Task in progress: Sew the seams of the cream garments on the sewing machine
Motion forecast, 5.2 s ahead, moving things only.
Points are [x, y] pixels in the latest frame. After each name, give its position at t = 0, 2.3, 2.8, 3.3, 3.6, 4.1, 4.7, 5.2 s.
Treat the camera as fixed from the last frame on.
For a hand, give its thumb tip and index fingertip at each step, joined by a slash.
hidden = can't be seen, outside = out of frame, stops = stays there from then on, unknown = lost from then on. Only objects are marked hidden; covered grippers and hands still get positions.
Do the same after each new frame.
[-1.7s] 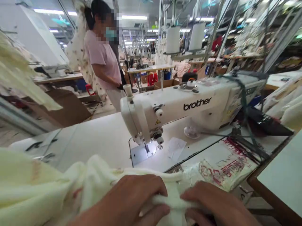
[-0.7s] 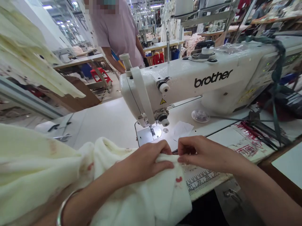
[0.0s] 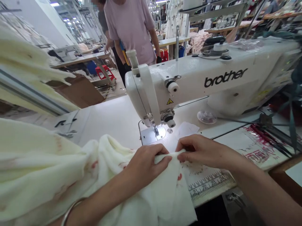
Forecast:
cream garment with red print: [85, 176] [67, 168] [75, 160] [65, 166] [25, 182] hidden hidden hidden
left hand: [169, 156]/[167, 161] [150, 133]/[148, 138] [149, 131]/[150, 131] [146, 129]/[148, 128] [142, 129]/[143, 131] outside/[119, 213] [141, 190]/[144, 188] [166, 179]/[165, 168]
right hand: [180, 156]/[179, 159] [171, 153]/[161, 157] [167, 153]/[157, 156] [164, 155]/[152, 150] [160, 155]/[148, 154] unknown

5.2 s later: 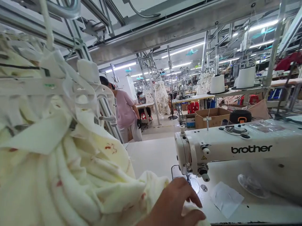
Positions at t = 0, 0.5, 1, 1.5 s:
cream garment with red print: [80, 182] [116, 183] [144, 190] [135, 184]
left hand: outside/[203, 219] outside [226, 220]/[224, 220] [192, 187]/[189, 190]

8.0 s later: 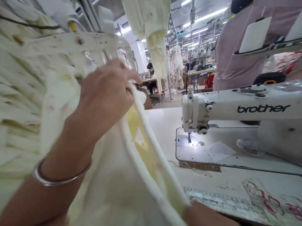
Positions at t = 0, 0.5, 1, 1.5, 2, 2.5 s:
cream garment with red print: [118, 176] [139, 136] [146, 141] [143, 144] [144, 142] [147, 141]
left hand: [127, 91]/[140, 85] [185, 163]/[181, 160] [191, 174]/[195, 168] [191, 177]/[190, 175] [193, 171]/[193, 164] [196, 165]/[195, 165]

